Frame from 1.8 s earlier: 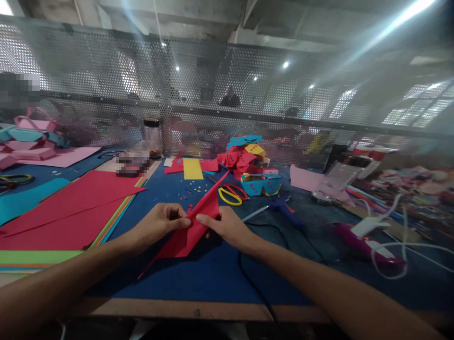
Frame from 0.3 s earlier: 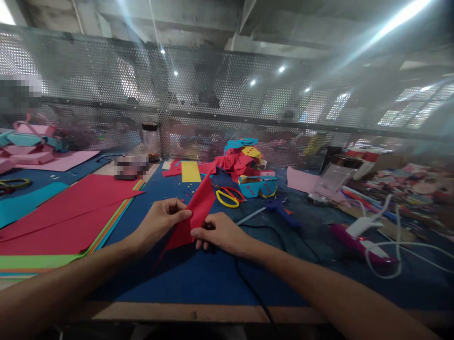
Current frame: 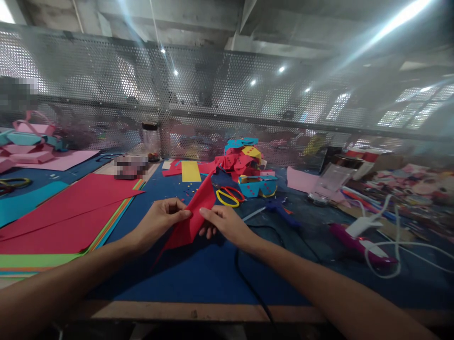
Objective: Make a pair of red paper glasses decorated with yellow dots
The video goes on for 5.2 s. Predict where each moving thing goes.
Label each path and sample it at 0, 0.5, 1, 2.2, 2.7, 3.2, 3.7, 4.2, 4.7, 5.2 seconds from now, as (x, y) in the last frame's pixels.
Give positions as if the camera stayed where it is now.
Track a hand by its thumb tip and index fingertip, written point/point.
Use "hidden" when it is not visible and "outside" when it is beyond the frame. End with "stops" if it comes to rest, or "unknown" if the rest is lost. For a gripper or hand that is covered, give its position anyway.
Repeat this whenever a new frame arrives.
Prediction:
folded red paper piece: (194, 213) (193, 217) (191, 215) (178, 194) (172, 185) (179, 192) (181, 194) stops
scissors with yellow and red handles: (226, 195) (226, 195) (222, 187) (235, 185) (226, 210) (220, 222) stops
left hand: (195, 213)/(186, 216) (196, 218)/(185, 219) (193, 214)/(182, 218) (180, 194)/(175, 199) (171, 186)/(167, 184) (176, 190)/(168, 189) (181, 194)/(169, 190) stops
right hand: (196, 211)/(202, 229) (204, 201)/(208, 219) (218, 189)/(212, 206) (224, 195)/(231, 204) (217, 219)/(226, 224) (215, 234)/(224, 236) (213, 236)/(223, 239) (214, 236)/(224, 239) (217, 234)/(226, 240) (218, 234)/(228, 239)

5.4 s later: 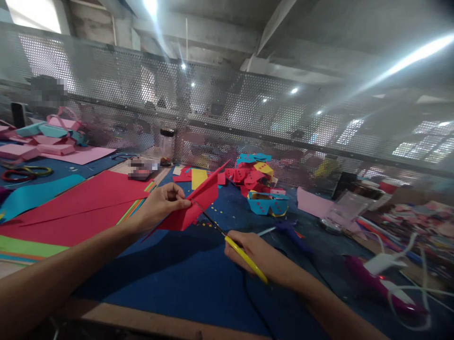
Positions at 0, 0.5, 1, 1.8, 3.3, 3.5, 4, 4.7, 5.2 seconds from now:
folded red paper piece: (194, 204) (193, 204) (194, 204) (187, 197) (191, 252) (192, 255) (197, 254) stops
scissors with yellow and red handles: (230, 241) (230, 241) (230, 242) (234, 241) (230, 203) stops
left hand: (192, 202)/(182, 198) (192, 202)/(182, 198) (192, 203)/(183, 198) (186, 194)/(181, 192) (195, 247)/(191, 238) (194, 248)/(192, 241) (189, 243)/(194, 249) (189, 247)/(196, 257) (196, 258)/(197, 258)
right hand: (228, 250)/(238, 258) (226, 253)/(236, 257) (228, 253)/(236, 257) (234, 250)/(237, 255) (211, 231)/(209, 231) (204, 240)/(207, 242) (206, 241)/(208, 242) (203, 260)/(204, 256) (203, 264)/(205, 258)

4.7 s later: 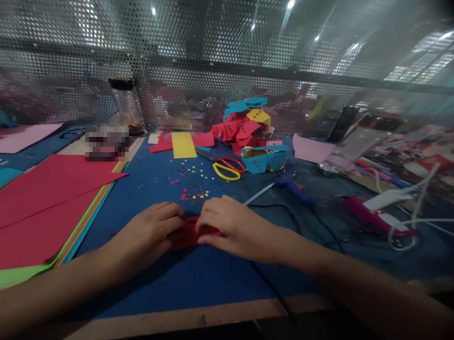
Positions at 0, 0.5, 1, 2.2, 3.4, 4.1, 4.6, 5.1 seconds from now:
folded red paper piece: (189, 231) (189, 230) (190, 230) (192, 228) (190, 224) (191, 225) (191, 225) (194, 222)
left hand: (180, 228)/(191, 234) (189, 239)/(191, 236) (187, 238)/(188, 238) (180, 227)/(188, 232) (183, 224)/(188, 226) (188, 228)/(191, 231) (190, 227)/(188, 232) (185, 229)/(192, 230)
right hand: (199, 238)/(200, 232) (199, 243)/(201, 234) (199, 246)/(201, 235) (200, 239)/(200, 234) (196, 238)/(200, 230) (204, 232)/(204, 236) (196, 238)/(203, 237) (205, 228)/(206, 232)

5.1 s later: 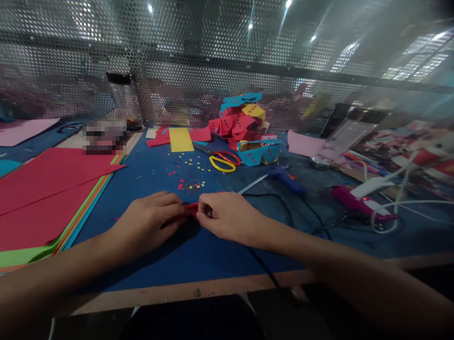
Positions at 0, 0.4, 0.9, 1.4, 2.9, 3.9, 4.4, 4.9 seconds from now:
right hand: (201, 214)/(203, 218) (202, 213)/(205, 218) (201, 204)/(207, 216) (200, 213)/(203, 219) (200, 211)/(202, 215) (199, 217)/(196, 217) stops

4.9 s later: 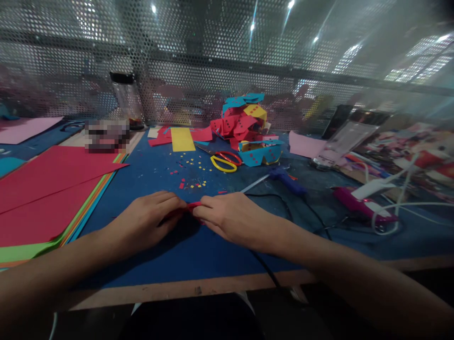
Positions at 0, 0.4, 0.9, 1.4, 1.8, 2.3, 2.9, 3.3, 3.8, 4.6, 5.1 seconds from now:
right hand: (203, 218)/(198, 218) (209, 220)/(201, 222) (212, 222)/(205, 227) (211, 221)/(203, 223) (205, 219)/(196, 217) (213, 220)/(203, 223) (213, 221)/(205, 224) (210, 221)/(198, 219) (215, 223)/(203, 227) stops

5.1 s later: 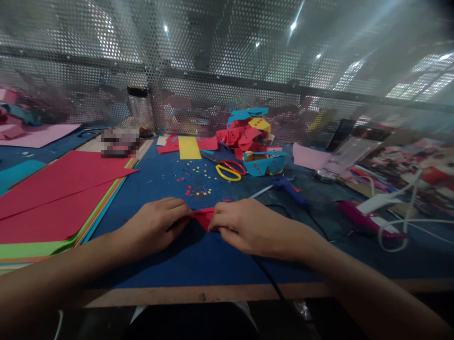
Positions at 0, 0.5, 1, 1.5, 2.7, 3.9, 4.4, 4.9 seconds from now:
folded red paper piece: (202, 216) (200, 216) (200, 217) (201, 217) (204, 227) (200, 230) stops
left hand: (187, 217)/(193, 221) (187, 218)/(195, 219) (187, 219)/(195, 221) (188, 218)/(192, 222) (189, 221)/(192, 224) (182, 226)/(187, 232) (182, 225)/(183, 233) (181, 223)/(188, 227)
right hand: (221, 229)/(211, 234) (217, 229)/(205, 227) (218, 229)/(205, 229) (222, 231)/(208, 238) (210, 217)/(209, 217) (201, 219)/(195, 223) (195, 219)/(196, 222) (196, 219)/(195, 221)

